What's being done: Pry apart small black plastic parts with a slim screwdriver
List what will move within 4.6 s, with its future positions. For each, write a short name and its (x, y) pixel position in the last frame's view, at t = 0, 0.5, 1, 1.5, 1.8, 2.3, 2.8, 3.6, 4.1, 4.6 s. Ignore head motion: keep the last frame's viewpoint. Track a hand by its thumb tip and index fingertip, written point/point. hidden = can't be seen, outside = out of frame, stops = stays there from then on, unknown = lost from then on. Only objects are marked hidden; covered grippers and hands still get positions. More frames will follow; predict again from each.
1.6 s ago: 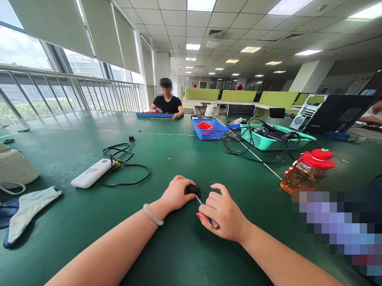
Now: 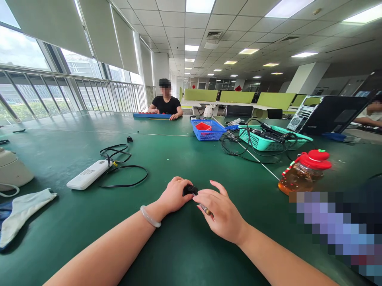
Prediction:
slim screwdriver: (204, 208) (200, 203) (196, 197) (199, 188) (211, 190) (221, 184) (217, 186) (221, 185) (214, 191) (204, 201)
small black plastic insert with metal contacts: hidden hidden hidden (196, 185) (197, 186) (199, 187) (209, 185) stops
left hand: (191, 195)/(193, 188) (190, 194)/(193, 187) (190, 194)/(194, 185) (192, 194)/(194, 185) (193, 195)/(195, 186) (192, 197)/(196, 187) (194, 201)/(198, 191) (196, 202)/(198, 189) (196, 203)/(198, 188) (198, 204)/(199, 189)
right hand: (205, 204)/(192, 201) (200, 214)/(184, 217) (203, 207)/(196, 212) (207, 199)/(200, 204) (211, 189)/(208, 188) (221, 183)/(222, 178) (216, 184)/(217, 177) (221, 181)/(222, 175) (212, 189)/(211, 184) (204, 201)/(198, 200)

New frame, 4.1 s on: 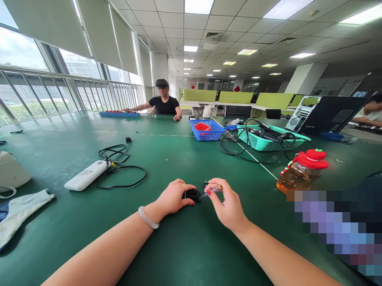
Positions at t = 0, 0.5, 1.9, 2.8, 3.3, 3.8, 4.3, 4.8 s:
slim screwdriver: (212, 191) (202, 201) (229, 176) (223, 180) (218, 185) (216, 193) stops
black plastic housing: (192, 195) (191, 196) (193, 195) (189, 192) (192, 199) (172, 207) (88, 215) (82, 216)
small black plastic insert with metal contacts: (207, 184) (207, 184) (207, 184) (207, 184) (198, 200) (178, 212) (139, 210) (102, 209)
left hand: (195, 203)/(197, 188) (197, 204)/(198, 189) (184, 188)/(187, 184) (191, 197)/(194, 188) (199, 205)/(200, 195) (175, 212)/(178, 207) (87, 217)/(99, 209) (84, 218)/(96, 204)
right hand: (210, 189)/(209, 184) (203, 202)/(196, 200) (231, 172)/(231, 167) (223, 176)/(223, 170) (220, 181)/(219, 175) (217, 187)/(214, 179) stops

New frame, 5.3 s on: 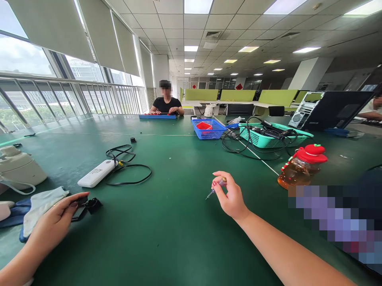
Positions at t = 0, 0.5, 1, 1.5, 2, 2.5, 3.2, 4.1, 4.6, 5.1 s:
slim screwdriver: (216, 188) (215, 189) (216, 189) (216, 188) (215, 188) (215, 188) (216, 188) (216, 188) (215, 203) (208, 202)
black plastic housing: (93, 206) (94, 205) (93, 206) (92, 206) (95, 205) (97, 202) (91, 206) (198, 188) (194, 186) (193, 186)
left hand: (77, 201)/(87, 195) (85, 203)/(92, 196) (87, 204)/(92, 200) (83, 208)/(85, 202) (90, 206)/(98, 192) (98, 206)/(103, 193) (96, 206)/(98, 195) (196, 189)/(205, 180) (194, 189)/(196, 176) (195, 189)/(195, 182)
right hand: (216, 183)/(213, 176) (215, 183)/(213, 177) (215, 183)/(213, 176) (215, 183)/(213, 177) (215, 183)/(213, 176) (216, 183)/(213, 177) (215, 183)/(212, 177) (210, 189)/(207, 183) (209, 202)/(206, 202) (204, 200)/(206, 206)

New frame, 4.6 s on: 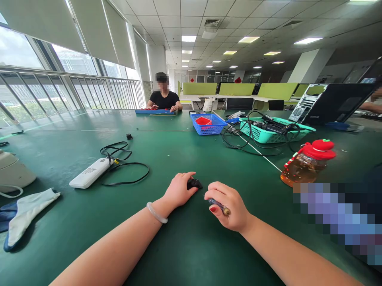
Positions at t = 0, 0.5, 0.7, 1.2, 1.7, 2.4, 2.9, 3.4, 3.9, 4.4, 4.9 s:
slim screwdriver: (218, 206) (210, 204) (210, 205) (209, 207) (216, 197) (210, 208) (210, 203) stops
right hand: (212, 206)/(208, 204) (205, 201)/(208, 208) (206, 202)/(207, 209) (201, 207)/(206, 210) (207, 196)/(212, 201) (202, 208)/(207, 211) (202, 202)/(208, 207) stops

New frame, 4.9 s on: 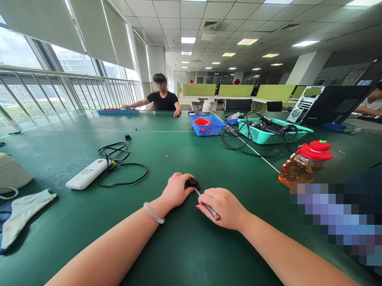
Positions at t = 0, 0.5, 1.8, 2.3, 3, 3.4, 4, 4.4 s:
slim screwdriver: (207, 205) (206, 202) (214, 191) (219, 186) (221, 189) (216, 196) (218, 190) (217, 188)
black plastic housing: (192, 184) (191, 184) (194, 185) (195, 189) (196, 190) (196, 189) (196, 192) (195, 187)
left hand: (191, 188)/(195, 180) (191, 188)/(194, 178) (194, 188)/(198, 178) (197, 194)/(201, 182) (198, 198)/(201, 184) (199, 201)/(201, 184) (199, 200)/(202, 186) (198, 191)/(203, 180)
right hand: (200, 203)/(205, 208) (200, 200)/(203, 205) (206, 187)/(209, 195) (211, 177)/(216, 190) (211, 182)/(218, 195) (206, 190)/(215, 202) (209, 183)/(214, 196) (209, 181)/(214, 193)

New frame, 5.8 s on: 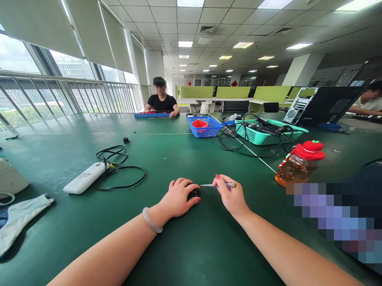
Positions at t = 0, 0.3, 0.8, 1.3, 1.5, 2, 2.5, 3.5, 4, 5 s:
slim screwdriver: (220, 185) (217, 187) (218, 194) (215, 194) (214, 195) (215, 196) (215, 197) (208, 194) (212, 190) (215, 208)
black plastic housing: (192, 194) (194, 197) (127, 210) (100, 211) (99, 208) (93, 207) (93, 207) (95, 204) (95, 205) (94, 208)
small black plastic insert with metal contacts: (197, 193) (198, 196) (134, 208) hidden hidden hidden (88, 193) hidden hidden hidden
left hand: (199, 198)/(200, 188) (200, 201)/(201, 195) (129, 213)/(135, 206) (106, 213)/(111, 203) (105, 208)/(109, 199) (90, 199)/(100, 193) (84, 198)/(93, 187) (94, 200)/(99, 191) (94, 201)/(100, 193) (90, 201)/(98, 194)
right hand: (217, 175)/(214, 189) (214, 178)/(213, 191) (213, 181)/(216, 200) (211, 182)/(215, 200) (210, 184)/(215, 201) (209, 186)/(215, 202) (206, 188)/(217, 203) (203, 195)/(201, 197) (208, 195)/(202, 190) (206, 198)/(210, 210)

